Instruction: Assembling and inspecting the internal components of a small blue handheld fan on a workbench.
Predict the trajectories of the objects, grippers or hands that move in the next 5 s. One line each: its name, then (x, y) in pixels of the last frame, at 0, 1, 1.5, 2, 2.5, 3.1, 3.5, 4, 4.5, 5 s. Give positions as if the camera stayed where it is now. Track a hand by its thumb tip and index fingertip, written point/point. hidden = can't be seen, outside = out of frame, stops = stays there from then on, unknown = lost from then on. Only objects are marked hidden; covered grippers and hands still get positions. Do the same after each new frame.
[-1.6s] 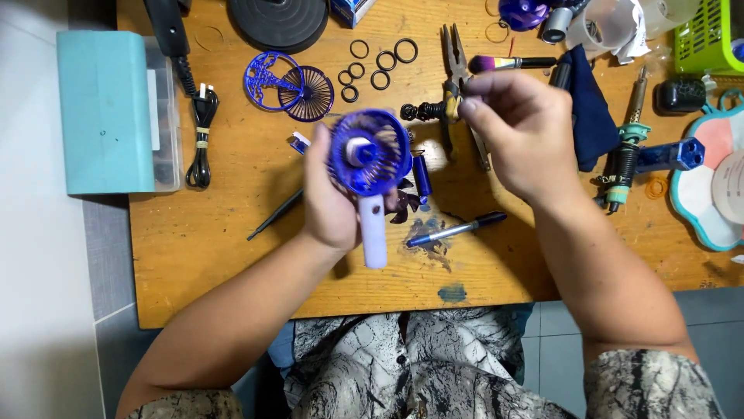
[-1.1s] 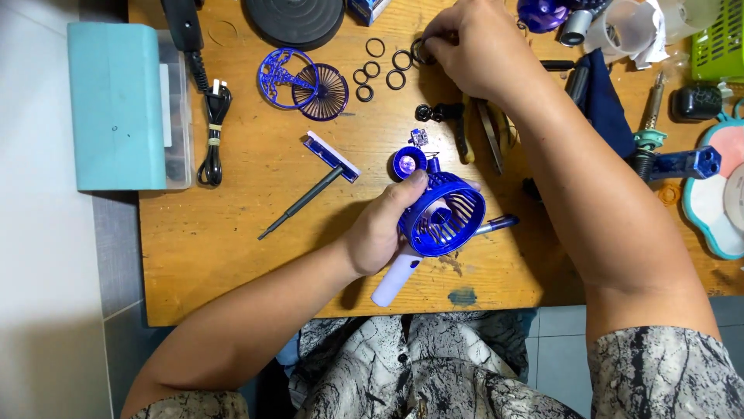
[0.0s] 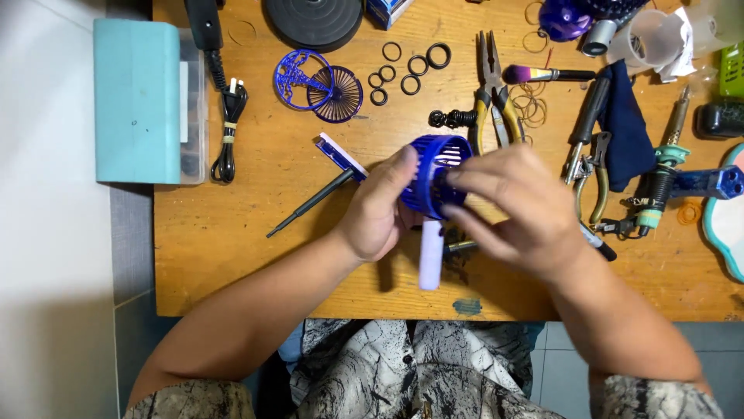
blue handheld fan body with lilac handle: (436, 180) (455, 198) (444, 190) (454, 199) (449, 192) stops
large black rubber ring: (446, 186) (454, 191) (457, 193) hidden hidden hidden hidden hidden hidden (464, 200)
left hand: (403, 145)/(447, 164) (460, 187)/(471, 159) (423, 164)/(458, 168) (444, 183)/(467, 153) (455, 176)/(472, 151) (452, 183)/(473, 152) (450, 186)/(470, 154) (448, 183)/(470, 153) (444, 178)/(471, 158) (446, 169)/(467, 162)
right hand: (462, 185)/(465, 165) (460, 194)/(456, 187) (457, 204)/(465, 180) (447, 200)/(454, 178) (454, 190)/(446, 181) (456, 190)/(449, 179) (464, 187)/(451, 183) (465, 187)/(456, 183) (458, 193)/(455, 186) (464, 200)/(468, 185)

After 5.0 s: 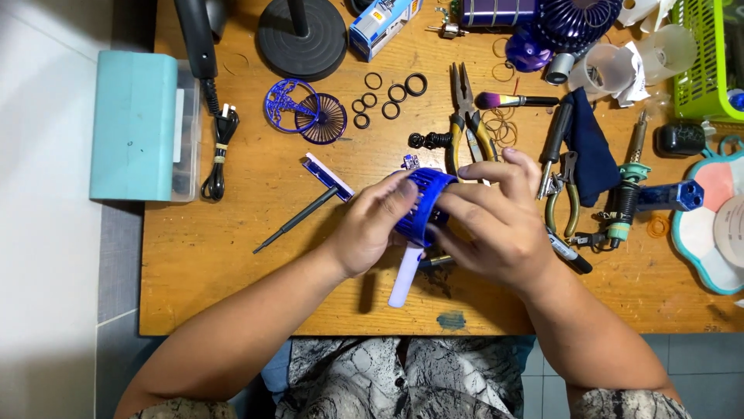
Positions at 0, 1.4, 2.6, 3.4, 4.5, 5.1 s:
blue handheld fan body with lilac handle: (423, 209) (427, 225) stops
large thick black rubber ring: (415, 84) (412, 83) (419, 106) (422, 102) (416, 97) (417, 98)
large black rubber ring: (438, 215) (416, 103) stops
left hand: (419, 185)/(440, 180) (412, 196)/(444, 195) (414, 197)/(450, 198) stops
right hand: (437, 214)/(439, 200) (432, 77)/(419, 70) (426, 116)/(423, 95) (427, 113)/(429, 98) (421, 105)/(422, 88) (404, 90)/(403, 87)

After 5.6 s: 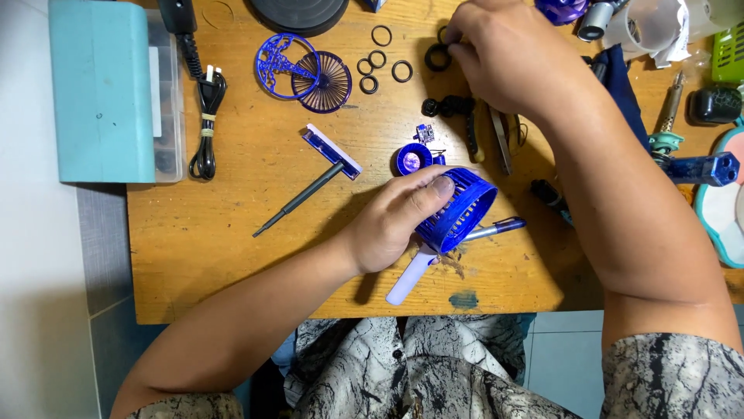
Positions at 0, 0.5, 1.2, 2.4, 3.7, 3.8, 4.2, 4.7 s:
medium black rubber ring: (448, 35) (438, 54) hidden hidden hidden hidden hidden hidden
medium black rubber ring: (401, 71) (401, 71) (398, 68) (438, 52) hidden hidden hidden hidden
right hand: (455, 43)/(455, 33) (446, 51)/(444, 39) (403, 77)/(403, 60) (438, 68)/(446, 40) (394, 43)/(384, 30) (387, 60)/(382, 45) (379, 60)/(390, 50) (374, 89)/(387, 74)

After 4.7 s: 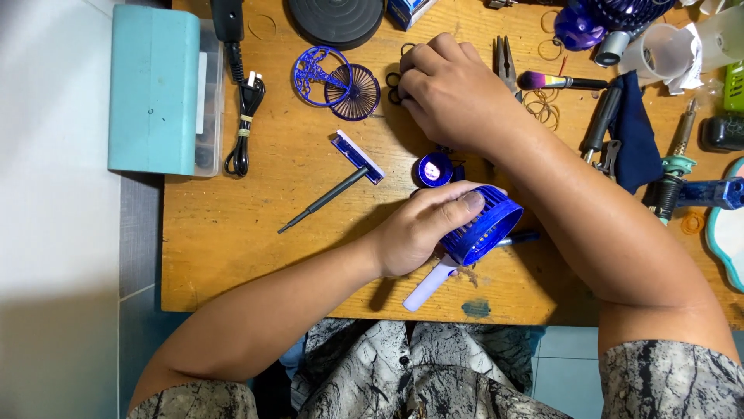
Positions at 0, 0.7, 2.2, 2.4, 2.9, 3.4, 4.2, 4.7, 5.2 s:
small black rubber ring: (393, 79) (393, 79) (393, 79) (393, 79) (393, 79) (393, 79) (393, 79) (393, 79) (419, 61)
small black rubber ring: (396, 97) (393, 94) (461, 59) (477, 54) (473, 63) hidden hidden hidden hidden
right hand: (401, 100)/(414, 88) (392, 97)/(400, 88) (467, 63)/(469, 61) (483, 54)/(483, 59) (478, 49)/(479, 54) (470, 51)/(461, 51) (474, 47)/(464, 38) (407, 75)/(396, 56) (424, 72)/(421, 63)

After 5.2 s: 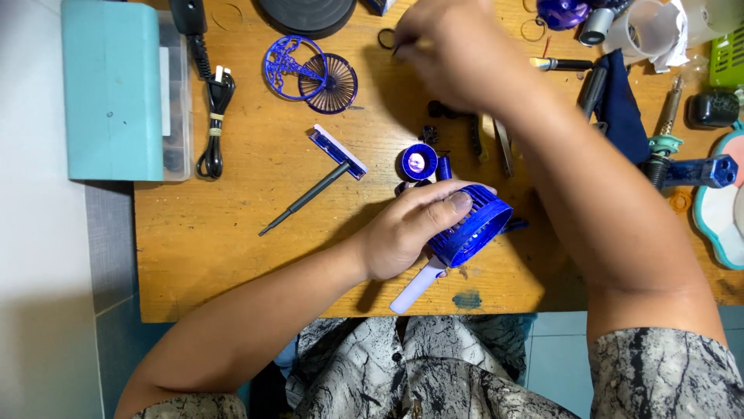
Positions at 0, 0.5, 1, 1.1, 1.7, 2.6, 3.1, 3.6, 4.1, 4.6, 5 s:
blue handheld fan body with lilac handle: (470, 227) (468, 225) (468, 225) (468, 226) (469, 227) (465, 227) (466, 226) (456, 212) (389, 113) stops
large thick black rubber ring: (442, 59) (442, 59) (442, 59) (442, 59) (442, 59) (442, 59) (435, 50) (422, 40) stops
thin black rubber ring: (387, 38) (387, 38) (387, 38) (387, 38) (419, 22) hidden hidden hidden hidden hidden hidden
small black rubber ring: (398, 49) (447, 49) hidden hidden hidden hidden hidden hidden hidden hidden hidden
yellow-handled needle-nose pliers: (495, 130) (495, 130) (495, 130) (495, 130) (495, 130) (495, 130) (495, 130) (495, 130) (495, 130) (513, 83) (523, 65)
left hand: (464, 199)/(494, 199) (463, 199)/(486, 205) (464, 199)/(489, 207) (463, 197)/(490, 201) (463, 200)/(491, 199) (460, 196)/(487, 197) (459, 188)/(481, 212) (450, 181)/(471, 207) (346, 78)/(408, 99) (350, 81)/(399, 95) (341, 86)/(389, 75)
right hand: (404, 60)/(400, 51) (449, 44)/(442, 38) (436, 31)/(437, 10) (401, 46)/(395, 19) (419, 43)/(431, 36) (447, 87)/(450, 15) (439, 63)/(431, 0) (441, 71)/(448, 3) (481, 141)/(489, 91) (494, 125)/(493, 96) (491, 110)/(478, 78)

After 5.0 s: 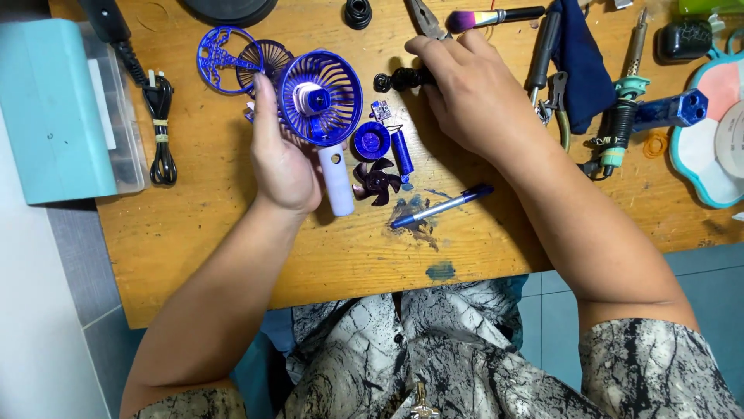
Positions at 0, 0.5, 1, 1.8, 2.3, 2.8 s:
bunch of tiny black rings: (402, 79) (396, 74) (389, 71) (394, 48) (398, 32) (398, 32)
yellow-handled needle-nose pliers: (435, 30) (426, 13) (420, 11) (427, 17) stops
left hand: (258, 80)/(310, 60) (255, 75)/(304, 54) (255, 70)/(322, 53) (255, 73)/(312, 72) (260, 69)/(318, 45) (232, 74)/(319, 91)
right hand: (433, 79)/(413, 47) (408, 81)/(402, 46) (396, 81)/(368, 58) (397, 43)/(391, 27) (426, 68)/(403, 42) (413, 117)/(411, 87)

